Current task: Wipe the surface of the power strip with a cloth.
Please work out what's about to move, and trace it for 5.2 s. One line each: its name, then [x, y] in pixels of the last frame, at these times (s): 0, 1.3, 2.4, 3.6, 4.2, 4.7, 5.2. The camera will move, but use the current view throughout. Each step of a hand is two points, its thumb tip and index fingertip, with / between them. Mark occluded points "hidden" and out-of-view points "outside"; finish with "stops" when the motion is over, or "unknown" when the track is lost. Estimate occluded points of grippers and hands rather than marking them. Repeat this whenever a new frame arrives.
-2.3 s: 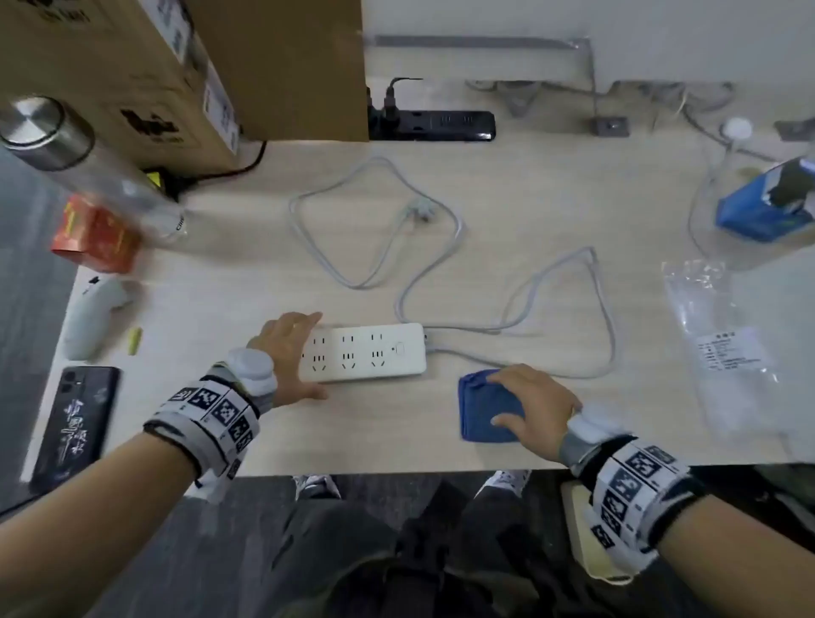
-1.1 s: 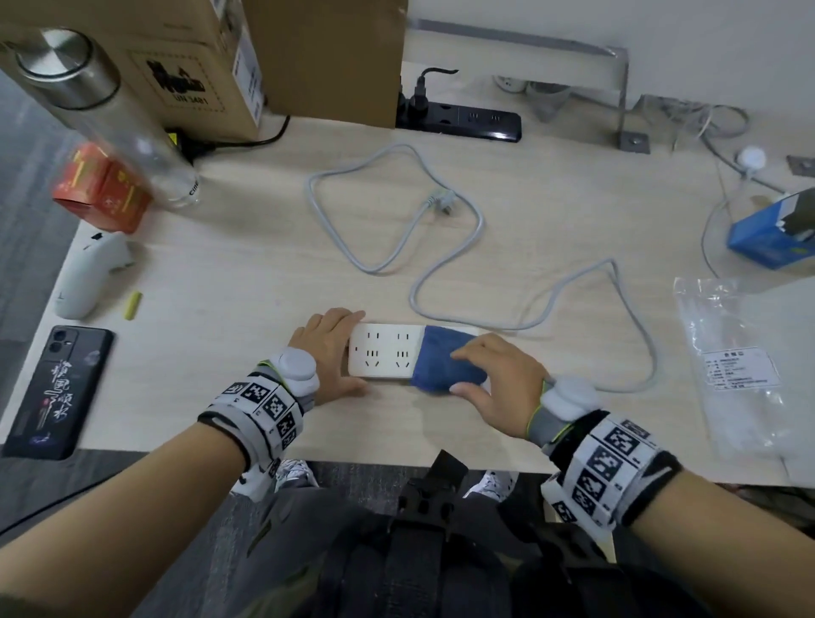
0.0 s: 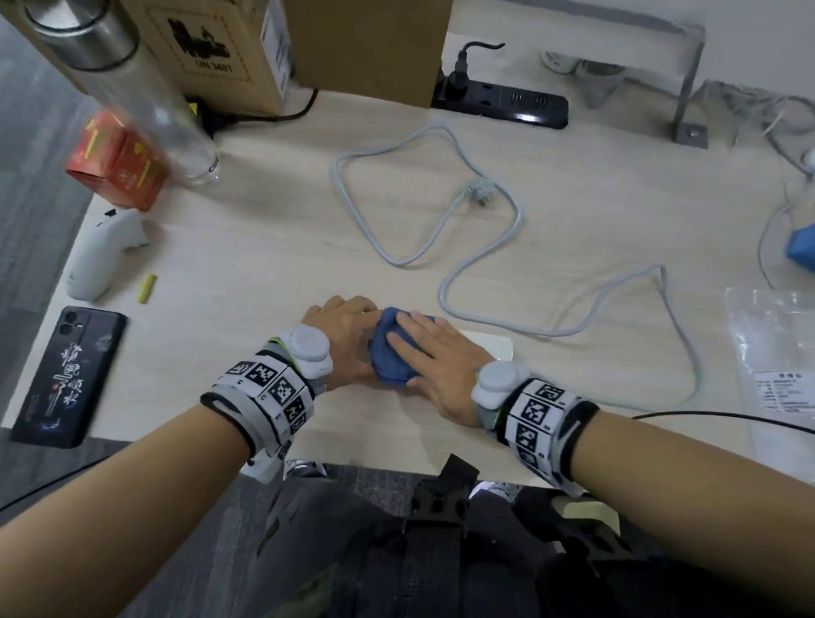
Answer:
blue cloth: [395, 347] [397, 352] [518, 369] [487, 361] [483, 344] [387, 353] [499, 345]
left hand: [397, 380]/[387, 333] [394, 380]/[394, 326] [388, 379]/[392, 323] [388, 378]/[393, 317] [389, 374]/[390, 323] [385, 367]/[381, 339] [393, 381]/[382, 306]
right hand: [409, 379]/[396, 338] [411, 382]/[384, 346] [532, 341]/[517, 343] [504, 388]/[484, 376] [504, 362]/[476, 337] [406, 383]/[379, 363] [515, 366]/[493, 350]

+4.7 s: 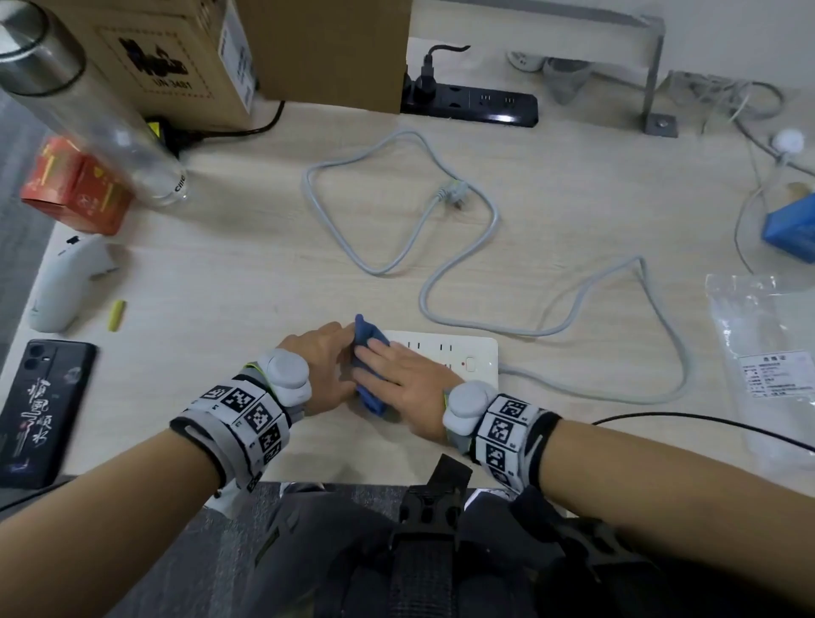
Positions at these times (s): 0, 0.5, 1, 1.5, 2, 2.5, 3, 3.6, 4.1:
white power strip with grey cord: [427, 358] [425, 362] [437, 350] [423, 356] [433, 354] [420, 350] [423, 349] [430, 334] [432, 334]
blue cloth: [369, 364] [481, 349] [515, 317] [461, 372] [391, 355] [433, 361] [448, 359] [468, 302] [482, 288]
left hand: [367, 379]/[362, 351] [376, 394]/[362, 316] [391, 362]/[384, 326] [383, 364]/[384, 334] [373, 361]/[374, 346] [379, 364]/[377, 342] [379, 362]/[369, 341] [387, 330]/[379, 298] [383, 356]/[377, 314]
right hand: [390, 394]/[362, 376] [498, 369]/[476, 354] [540, 321]/[508, 293] [483, 374]/[459, 351] [426, 367]/[396, 344] [462, 359]/[435, 344] [484, 364]/[450, 344] [495, 321]/[479, 324] [507, 297]/[481, 289]

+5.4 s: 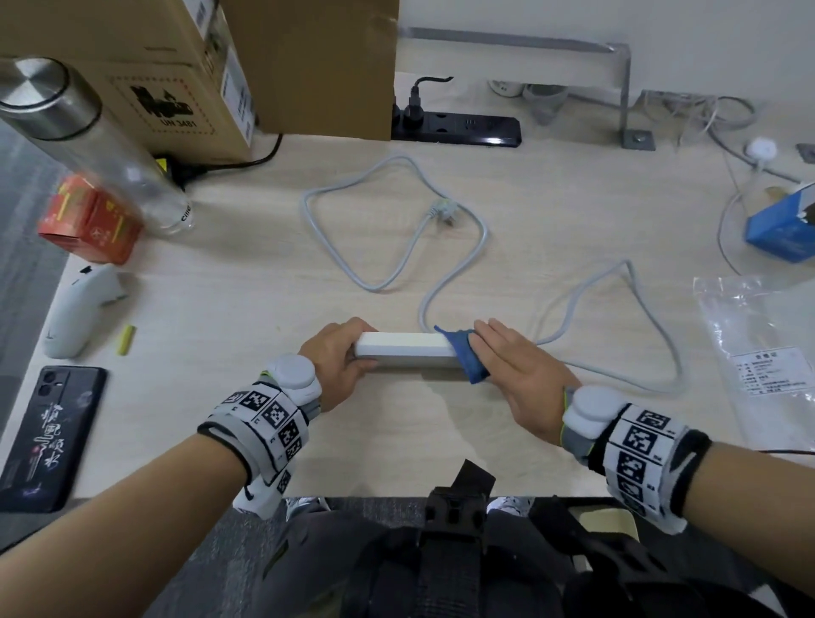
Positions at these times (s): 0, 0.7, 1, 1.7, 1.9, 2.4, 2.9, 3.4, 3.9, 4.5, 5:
white power strip with grey cord: [427, 348] [427, 349] [423, 345] [431, 348] [430, 349] [434, 348] [435, 352] [446, 371] stops
blue cloth: [467, 353] [457, 351] [437, 349] [468, 347] [466, 347] [389, 344] [484, 356] [464, 340] [487, 386] [392, 374] [494, 378]
left hand: [375, 360]/[375, 340] [377, 365]/[375, 344] [380, 362]/[379, 339] [377, 364]/[377, 344] [376, 363]/[376, 343] [370, 360]/[373, 343] [380, 366]/[380, 345] [376, 384]/[394, 349] [395, 418]/[388, 345] [391, 409]/[393, 350] [400, 409]/[392, 342]
right hand: [506, 370]/[478, 335] [513, 362]/[466, 338] [476, 357]/[445, 341] [483, 338]/[467, 323] [493, 360]/[475, 329] [419, 372]/[401, 333] [522, 369]/[497, 346] [498, 337]/[476, 324] [511, 392]/[502, 384] [396, 419]/[379, 384] [503, 394]/[498, 383]

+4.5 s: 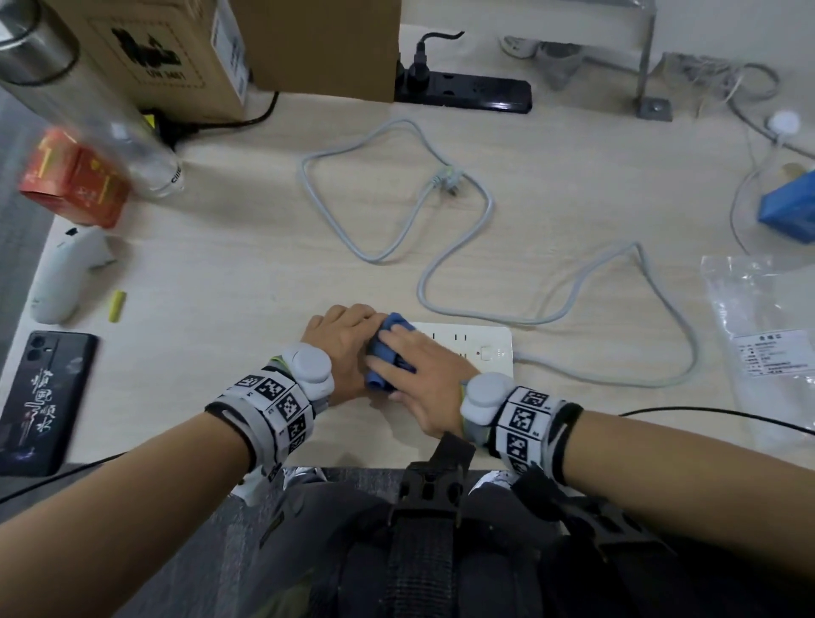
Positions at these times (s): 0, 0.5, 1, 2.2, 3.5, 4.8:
white power strip with grey cord: [442, 349] [440, 352] [439, 352] [442, 345] [416, 363] [412, 364]
blue cloth: [387, 349] [491, 355] [429, 349] [478, 343] [441, 366] [420, 367]
left hand: [385, 384]/[388, 325] [394, 385]/[388, 317] [393, 387]/[387, 322] [403, 374]/[395, 314] [379, 395]/[374, 330] [376, 394]/[377, 336]
right hand: [390, 394]/[373, 359] [499, 371]/[495, 360] [445, 393]/[425, 369] [493, 359]/[475, 348] [444, 379]/[438, 368] [424, 375]/[419, 369]

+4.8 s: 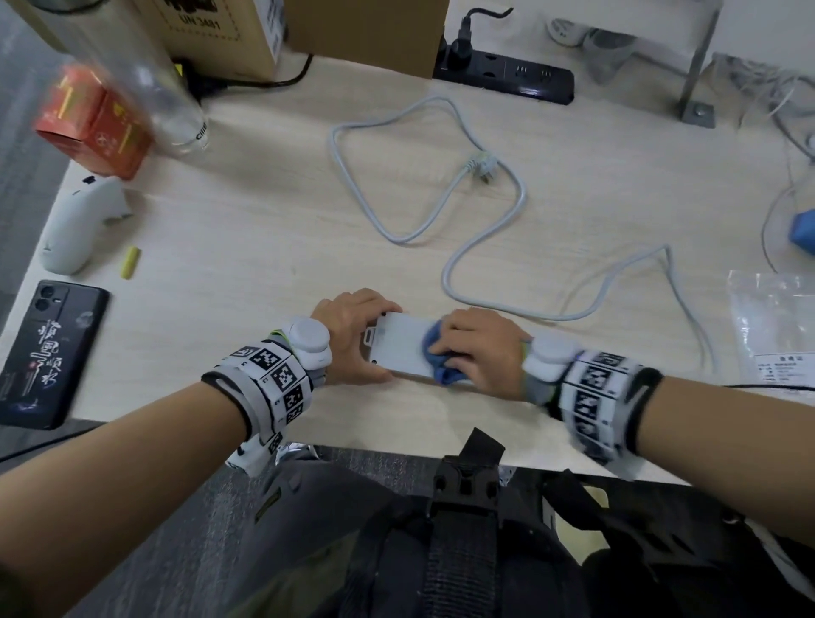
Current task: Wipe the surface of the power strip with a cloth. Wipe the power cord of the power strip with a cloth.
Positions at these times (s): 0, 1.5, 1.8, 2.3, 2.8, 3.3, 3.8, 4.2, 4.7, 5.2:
white power strip with grey cord: [433, 349] [446, 350] [457, 350] [480, 349] [441, 345] [450, 349] [455, 342] [450, 344] [437, 333] [436, 319]
blue cloth: [441, 353] [517, 359] [507, 357] [430, 357] [456, 349] [469, 355] [391, 344] [510, 349] [540, 313] [594, 310]
left hand: [394, 376]/[399, 317] [395, 376]/[399, 315] [421, 383]/[420, 311] [430, 378]/[422, 318] [427, 382]/[423, 314] [380, 372]/[380, 323] [395, 363]/[401, 310] [394, 367]/[394, 303] [458, 372]/[462, 290] [476, 344]/[467, 302]
right hand: [444, 361]/[439, 355] [523, 364]/[517, 359] [520, 358]/[511, 357] [442, 375]/[431, 360] [460, 365]/[452, 354] [476, 367]/[463, 354] [404, 361]/[385, 349] [539, 380]/[513, 358] [577, 320]/[563, 304] [632, 300]/[623, 299]

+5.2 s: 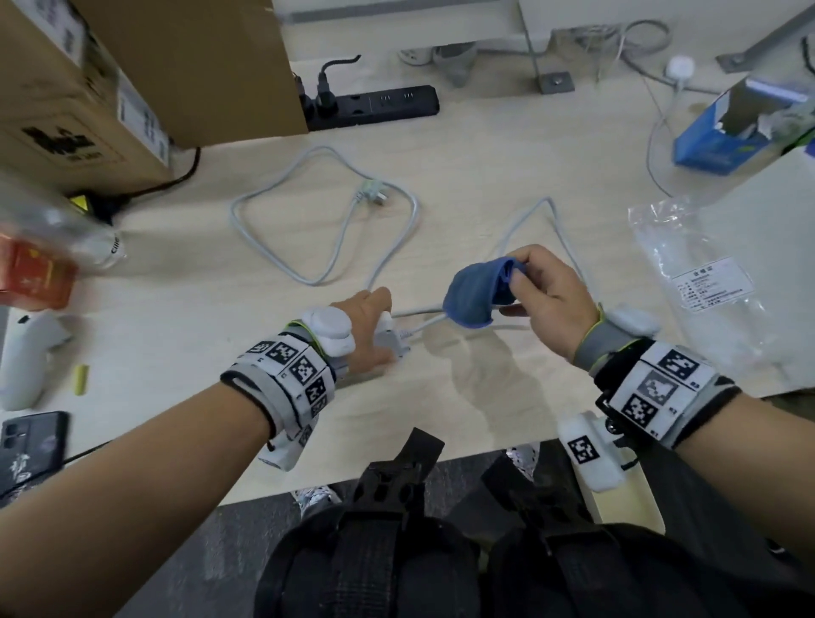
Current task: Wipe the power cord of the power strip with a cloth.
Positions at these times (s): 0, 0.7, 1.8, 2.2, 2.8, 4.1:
white power strip with grey cord: [357, 344] [320, 302] [359, 283] [334, 292] [291, 321] [308, 335]
blue cloth: [479, 292] [483, 259] [451, 213] [458, 218] [560, 159] [444, 250]
left hand: [399, 355]/[380, 320] [375, 297]/[375, 265] [430, 266]/[409, 228] [416, 281]/[414, 241] [348, 339]/[364, 286] [415, 296]/[421, 304]
right hand: [506, 273]/[499, 274] [480, 225]/[454, 240] [432, 198]/[431, 202] [473, 139]/[452, 191] [574, 117]/[565, 140] [430, 212]/[432, 252]

